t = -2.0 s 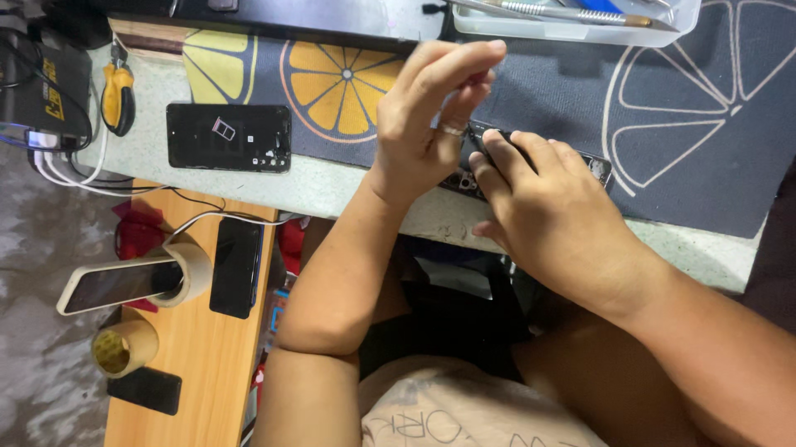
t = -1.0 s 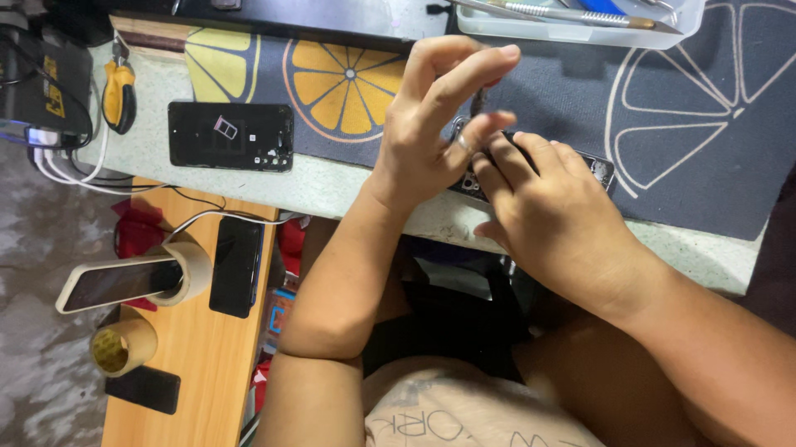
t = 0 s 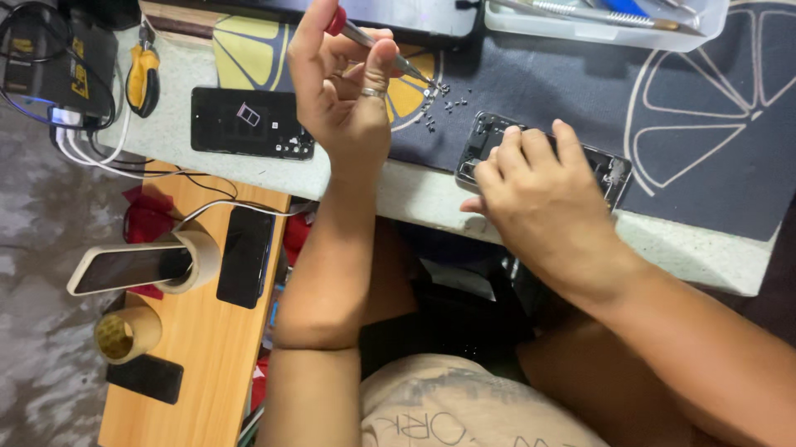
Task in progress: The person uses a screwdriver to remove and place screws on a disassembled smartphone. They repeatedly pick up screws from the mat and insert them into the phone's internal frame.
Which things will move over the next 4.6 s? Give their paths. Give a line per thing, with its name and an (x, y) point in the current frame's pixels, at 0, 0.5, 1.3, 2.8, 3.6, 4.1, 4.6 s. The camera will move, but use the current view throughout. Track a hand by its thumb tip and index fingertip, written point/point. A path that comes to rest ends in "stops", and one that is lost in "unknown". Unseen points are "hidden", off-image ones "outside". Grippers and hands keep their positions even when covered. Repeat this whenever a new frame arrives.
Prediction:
silver precision screwdriver with red cap: (379, 47) (367, 47) (380, 55) (420, 97) (416, 102) (420, 104) (468, 133)
tiny metal screw: hidden hidden (467, 105) (501, 77) (499, 79) (499, 78) (524, 80)
left hand: (381, 42)/(320, 2) (384, 44)/(330, 10) (400, 47)/(351, 14) (415, 115)/(338, 99) (415, 118)/(336, 109) (420, 123)/(347, 115) (485, 151)/(430, 172)
right hand: (462, 210)/(498, 163) (491, 124)/(512, 120) (475, 102)/(488, 107) (518, 65)/(511, 75) (519, 66)/(512, 80) (518, 70)/(508, 81) (538, 79)/(526, 88)

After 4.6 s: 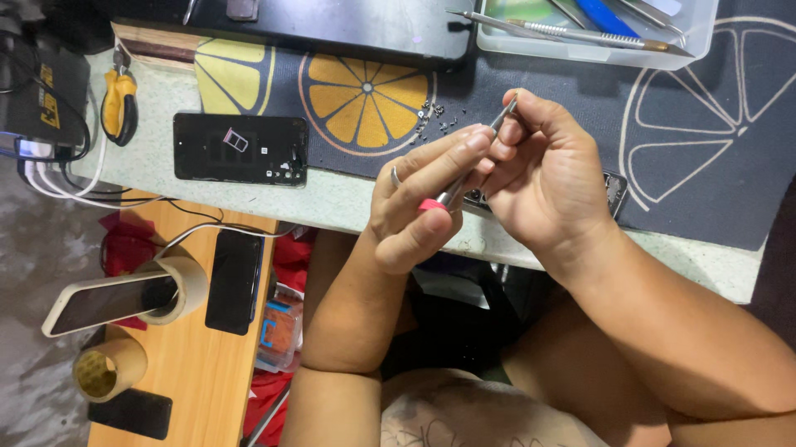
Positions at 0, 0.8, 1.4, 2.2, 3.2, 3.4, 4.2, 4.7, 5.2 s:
silver precision screwdriver with red cap: (470, 159) (440, 143) (439, 147) (350, 117) (353, 113) (353, 112) (392, 122) (396, 118) (388, 104)
tiny metal screw: hidden hidden hidden hidden (440, 126) (458, 108) (462, 115) (463, 114) (456, 110)
left hand: (483, 173)/(438, 203) (431, 163)/(370, 168) (431, 166)/(369, 170) (349, 121)/(271, 112) (353, 119)/(286, 108) (348, 118)/(281, 103) (390, 132)/(324, 110) (402, 125)/(331, 101) (417, 114)/(326, 89)
right hand: (528, 98)/(517, 107) (530, 92)/(515, 108) (525, 88)/(517, 108) (464, 103)/(465, 97) (449, 124)/(457, 117) (462, 108)/(471, 105) (475, 106)/(492, 59) (475, 103)/(502, 61) (475, 103)/(495, 61)

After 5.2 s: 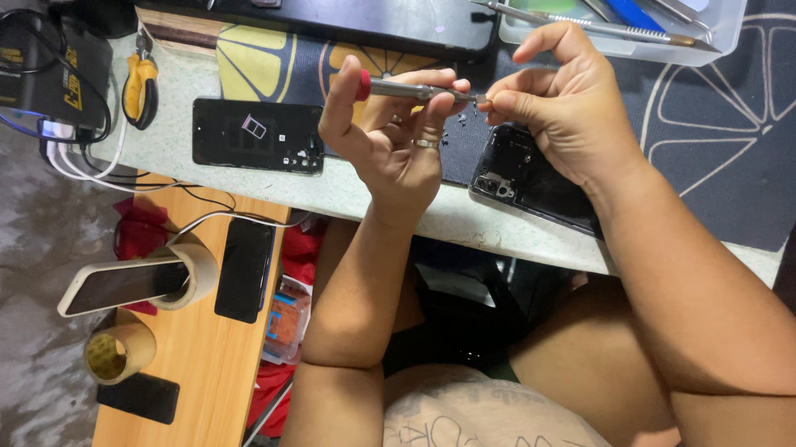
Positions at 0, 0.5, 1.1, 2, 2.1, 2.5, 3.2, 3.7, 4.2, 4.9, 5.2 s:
silver precision screwdriver with red cap: (417, 91) (422, 90) (480, 115) (504, 123) (506, 124) (527, 118) hidden hidden hidden hidden (384, 64)
tiny metal screw: (483, 99) (494, 100) (510, 129) hidden hidden hidden hidden hidden hidden hidden hidden
left hand: (444, 102)/(357, 73) (448, 102)/(361, 66) (497, 120)/(469, 72) (516, 127)/(522, 84) (517, 128)/(524, 85) (536, 122)/(555, 88) (540, 112)/(559, 82) (536, 123)/(555, 90) (538, 110)/(557, 78) (528, 116)/(553, 87) (389, 76)/(331, 39)
right hand: (501, 94)/(522, 52) (526, 73)/(542, 48) (530, 229)/(525, 168) (530, 231)/(528, 168) (530, 231)/(529, 168) (531, 231)/(528, 172) (530, 231)/(528, 170) (529, 231)/(528, 174) (526, 232)/(525, 174) (524, 230)/(529, 179) (512, 202)/(536, 176)

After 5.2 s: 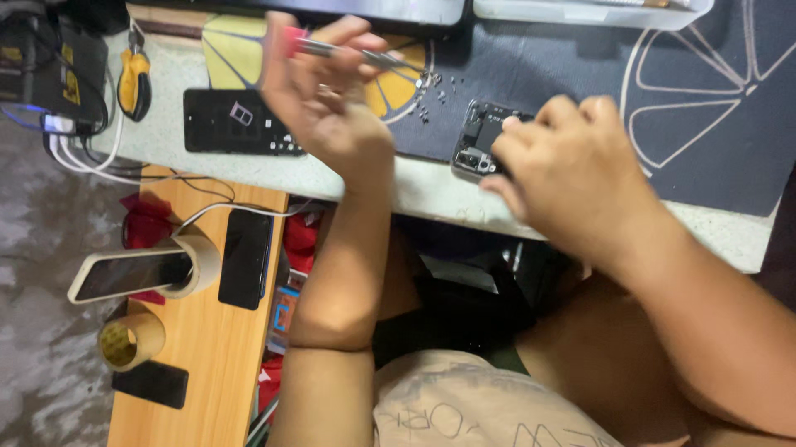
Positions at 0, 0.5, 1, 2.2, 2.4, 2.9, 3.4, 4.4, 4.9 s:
silver precision screwdriver with red cap: (346, 52) (356, 68) (352, 77) (352, 77) (354, 78) (372, 75) (376, 74) (380, 63) (384, 62)
tiny metal screw: hidden hidden hidden (431, 112) (434, 98) (455, 75) (452, 79) (455, 73) (453, 72)
left hand: (353, 64)/(292, 30) (362, 73)/(299, 55) (360, 74)/(299, 59) (364, 73)/(305, 56) (364, 76)/(299, 58) (368, 83)/(305, 62) (377, 81)/(315, 57) (405, 69)/(323, 44) (409, 69)/(325, 46)
right hand: (492, 187)/(514, 159) (465, 106)/(476, 106) (464, 99)/(473, 98) (438, 113)/(444, 112) (440, 100)/(449, 97) (462, 72)/(466, 72) (458, 77)/(461, 75) (463, 78)/(465, 75) (465, 77)/(466, 71)

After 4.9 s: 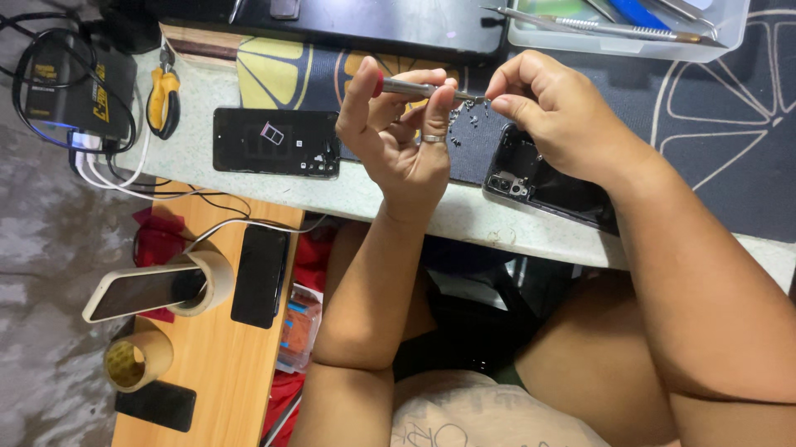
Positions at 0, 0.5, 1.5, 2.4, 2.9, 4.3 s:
silver precision screwdriver with red cap: (427, 91) (460, 107) (514, 130) (522, 131) (533, 136) (543, 113)
tiny metal screw: (489, 101) (515, 123) hidden hidden hidden hidden
left hand: (449, 98)/(373, 75) (482, 118)/(427, 84) (524, 145)/(508, 106) (532, 147)/(525, 108) (539, 150)/(540, 113) (553, 134)/(569, 104)
right hand: (495, 104)/(495, 98) (559, 194)/(548, 157) (562, 229)/(544, 172) stops

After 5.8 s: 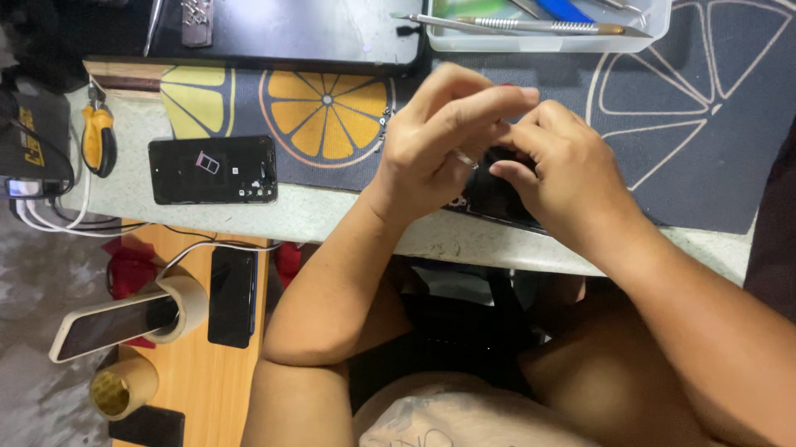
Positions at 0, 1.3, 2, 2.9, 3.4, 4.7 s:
silver precision screwdriver with red cap: hidden hidden hidden hidden (339, 76) (282, 115)
left hand: (497, 127)/(518, 90) (488, 130)/(528, 96) (499, 131)/(536, 96) (496, 141)/(528, 106) (380, 89)/(289, 35) (305, 94)/(246, 69)
right hand: (495, 170)/(496, 143) (503, 167)/(510, 145) (500, 168)/(504, 138) (498, 168)/(508, 151) (493, 163)/(488, 143) (414, 139)/(421, 136)

